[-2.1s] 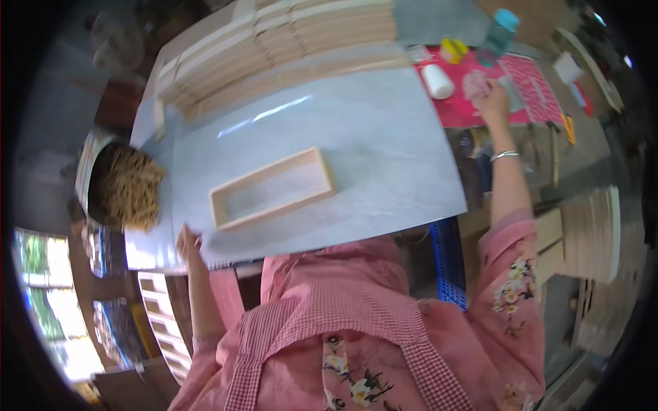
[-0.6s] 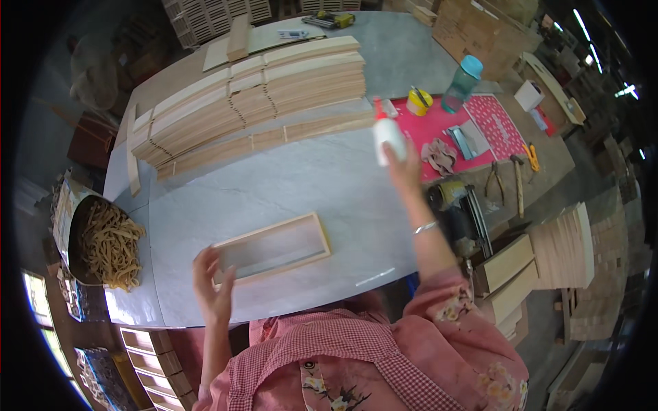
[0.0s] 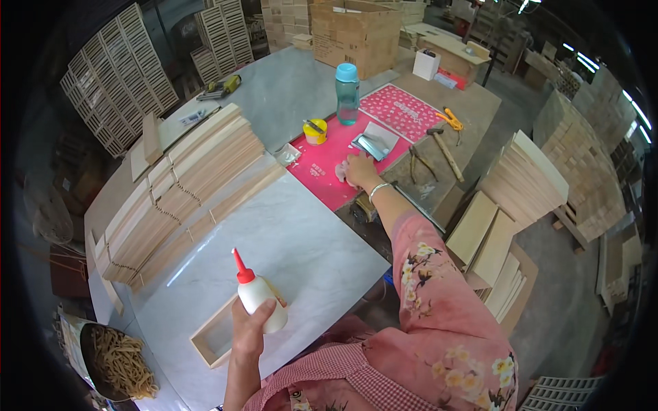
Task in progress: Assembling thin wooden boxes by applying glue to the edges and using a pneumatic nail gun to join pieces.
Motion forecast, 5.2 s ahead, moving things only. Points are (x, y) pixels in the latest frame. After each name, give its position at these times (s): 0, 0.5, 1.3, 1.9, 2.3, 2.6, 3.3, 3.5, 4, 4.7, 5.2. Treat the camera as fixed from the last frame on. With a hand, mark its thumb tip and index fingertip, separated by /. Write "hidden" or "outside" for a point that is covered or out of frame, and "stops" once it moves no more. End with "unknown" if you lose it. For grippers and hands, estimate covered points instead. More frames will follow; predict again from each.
white glue bottle with red nozzle: (260, 300) (266, 279) (219, 310) (232, 309) (227, 346) (222, 349) (210, 339) (203, 333) (210, 323) (246, 298) (277, 274)
pink rag: (345, 171) (273, 215) (337, 166) stops
left hand: (269, 301)/(266, 288) (276, 290)/(259, 275) (208, 310)/(216, 288) (289, 348)/(277, 336) (294, 342)/(282, 334) (296, 341)/(284, 333) (297, 342)/(281, 332) stops
right hand: (339, 170)/(346, 163) (282, 217)/(282, 206) (233, 331)/(227, 292) (237, 313)/(235, 283) (237, 346)/(223, 319) (236, 349)/(216, 325) (222, 339)/(204, 318) (215, 333)/(198, 312) (221, 324)/(207, 301) (255, 300)/(246, 274) (284, 277)/(281, 250)

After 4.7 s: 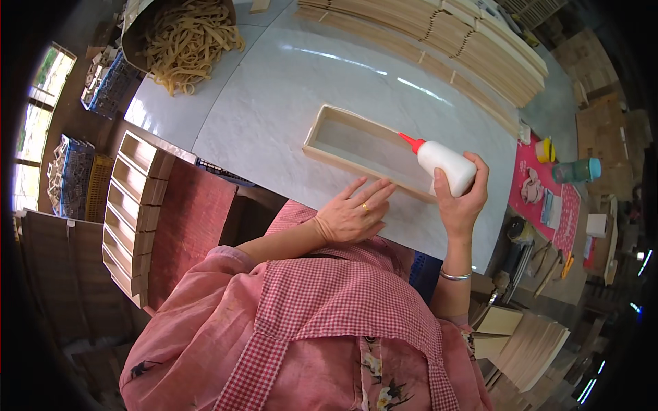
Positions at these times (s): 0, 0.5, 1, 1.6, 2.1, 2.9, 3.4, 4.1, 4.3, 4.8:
white glue bottle with red nozzle: (444, 165) (478, 189) (482, 210) (422, 210) (360, 174) (437, 216) (471, 237) (525, 169) (523, 160) (526, 165)
right hand: (437, 172)/(465, 155) (470, 194)/(496, 182) (474, 213)/(501, 202) (418, 219)/(448, 198) (358, 184)/(385, 157) (431, 221)/(459, 207) (465, 239)/(492, 232) (518, 176)/(530, 183) (517, 161)/(528, 168) (532, 296)/(534, 302)

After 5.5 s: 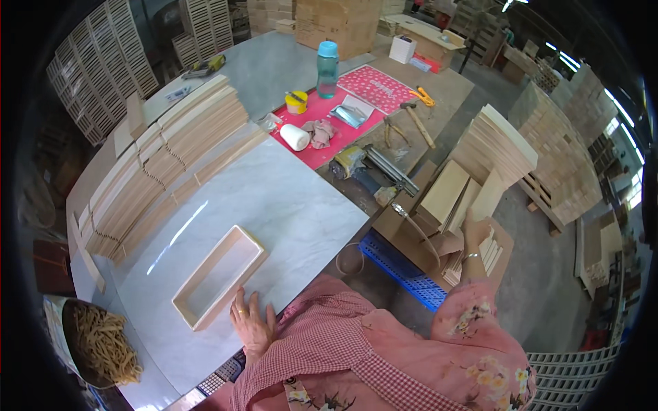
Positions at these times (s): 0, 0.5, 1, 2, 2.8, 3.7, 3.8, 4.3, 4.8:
thin wooden panel: (487, 197) (247, 205) (216, 274) (217, 280) (220, 275) (223, 278) stops
yellow pneumatic nail gun: (362, 170) (362, 170) (362, 170) (362, 170) (362, 170) (362, 170) (362, 170) (364, 161) (304, 211)
left hand: (269, 309)/(255, 296) (235, 335)/(226, 331) (204, 332)/(196, 329) (200, 332)/(199, 331) (200, 334)/(196, 332) (205, 345)/(201, 346) (209, 348)/(204, 352) (257, 264)/(234, 254) (256, 259)/(235, 254)
right hand: (464, 211)/(481, 218) (300, 233)/(274, 198) (251, 262)/(213, 249) (251, 265)/(216, 252) (276, 247)/(274, 244) (283, 245)/(284, 241) (300, 229)/(297, 218) (375, 176)/(380, 160) (319, 227)/(329, 225)

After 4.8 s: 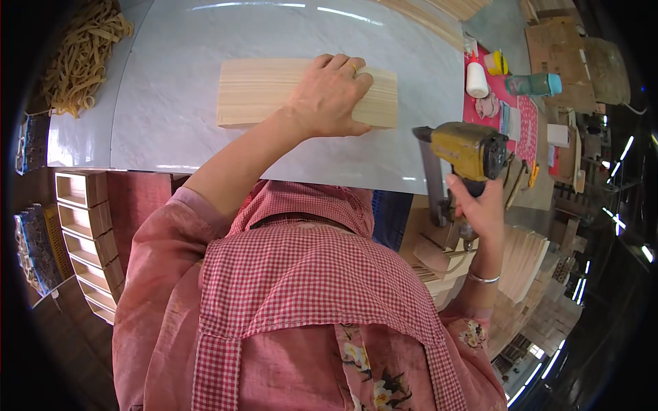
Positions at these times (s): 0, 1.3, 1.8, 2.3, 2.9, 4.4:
rectangular wooden box frame: (306, 105) (336, 106) (348, 104) (351, 103) (346, 99) (290, 80)
thin wooden panel: (306, 92) (336, 97) (348, 97) (355, 95) (353, 91) (300, 70)
yellow pneumatic nail gun: (463, 156) (451, 148) (442, 140) (437, 144) (353, 154) (407, 170)
left hand: (362, 117)/(354, 90) (293, 122)/(289, 88) (308, 120)/(303, 84) (286, 134)/(283, 96) (290, 136)/(285, 98) (228, 31)/(220, 25)
right hand: (453, 177)/(456, 184) (440, 174)/(445, 175) (429, 169)/(434, 172) (419, 175)/(425, 175) (356, 188)/(362, 173) (397, 195)/(404, 180)

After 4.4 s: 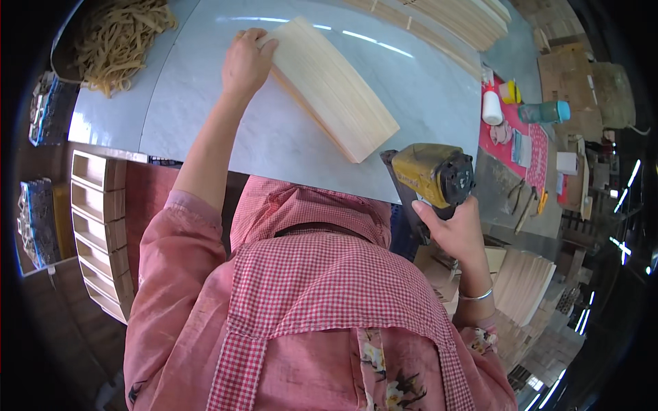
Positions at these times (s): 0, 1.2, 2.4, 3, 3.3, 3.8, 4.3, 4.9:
rectangular wooden box frame: (321, 97) (319, 101) (334, 105) (346, 118) (342, 120) (360, 115) (363, 115) (351, 112)
thin wooden panel: (329, 88) (327, 91) (334, 93) (346, 111) (341, 113) (361, 108) (364, 108) (359, 105)
yellow pneumatic nail gun: (430, 178) (433, 157) (470, 171) (473, 142) (471, 136) (448, 143) (445, 138) (399, 161)
left hand: (268, 43)/(260, 37) (269, 46)/(259, 38) (356, 119)/(361, 68) (378, 126)/(367, 79) (368, 130)/(360, 76) (336, 130)/(329, 81) (336, 130)/(330, 81) (314, 154)/(287, 87)
right hand: (419, 203)/(425, 191) (424, 189)/(432, 173) (456, 187)/(459, 188) (461, 160)/(465, 166) (459, 157)/(465, 163) (439, 167)/(445, 172) (435, 161)/(441, 167) (393, 190)/(400, 173)

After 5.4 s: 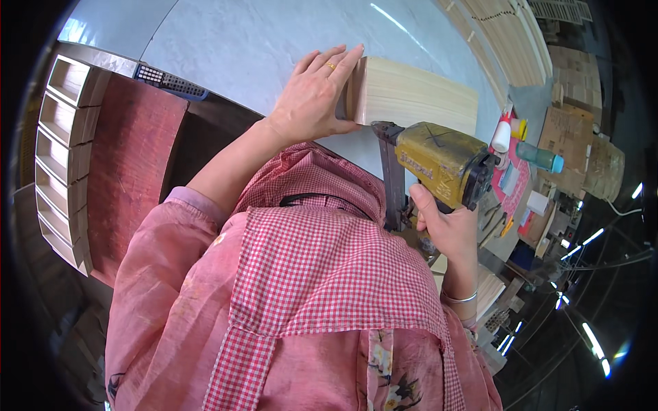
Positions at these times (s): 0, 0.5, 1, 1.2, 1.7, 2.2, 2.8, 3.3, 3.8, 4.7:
rectangular wooden box frame: (409, 98) (406, 91) (391, 89) (393, 88) (411, 96) (410, 99) (369, 100) (365, 82) (362, 83) (357, 81)
thin wooden panel: (422, 96) (419, 87) (414, 79) (416, 79) (420, 96) (414, 96) (369, 100) (363, 80) (359, 81) (357, 79)
yellow pneumatic nail gun: (440, 166) (449, 146) (442, 126) (441, 125) (493, 158) (484, 200) stops
left hand: (351, 117)/(360, 47) (349, 119)/(358, 46) (351, 120)/(359, 46) (351, 122)/(360, 46) (350, 123)/(357, 46) (339, 118)/(344, 48) (294, 27)/(283, 92) (277, 55)/(270, 75) (272, 68)/(270, 84) (303, 40)/(289, 35)
right hand: (413, 190)/(421, 173) (422, 172)/(429, 163) (419, 154)/(425, 150) (418, 153)/(425, 150) (469, 173)/(475, 170) (469, 213)/(479, 211) (473, 152)/(472, 145) (443, 88)/(424, 101) (445, 88)/(427, 102) (439, 123)/(430, 128)

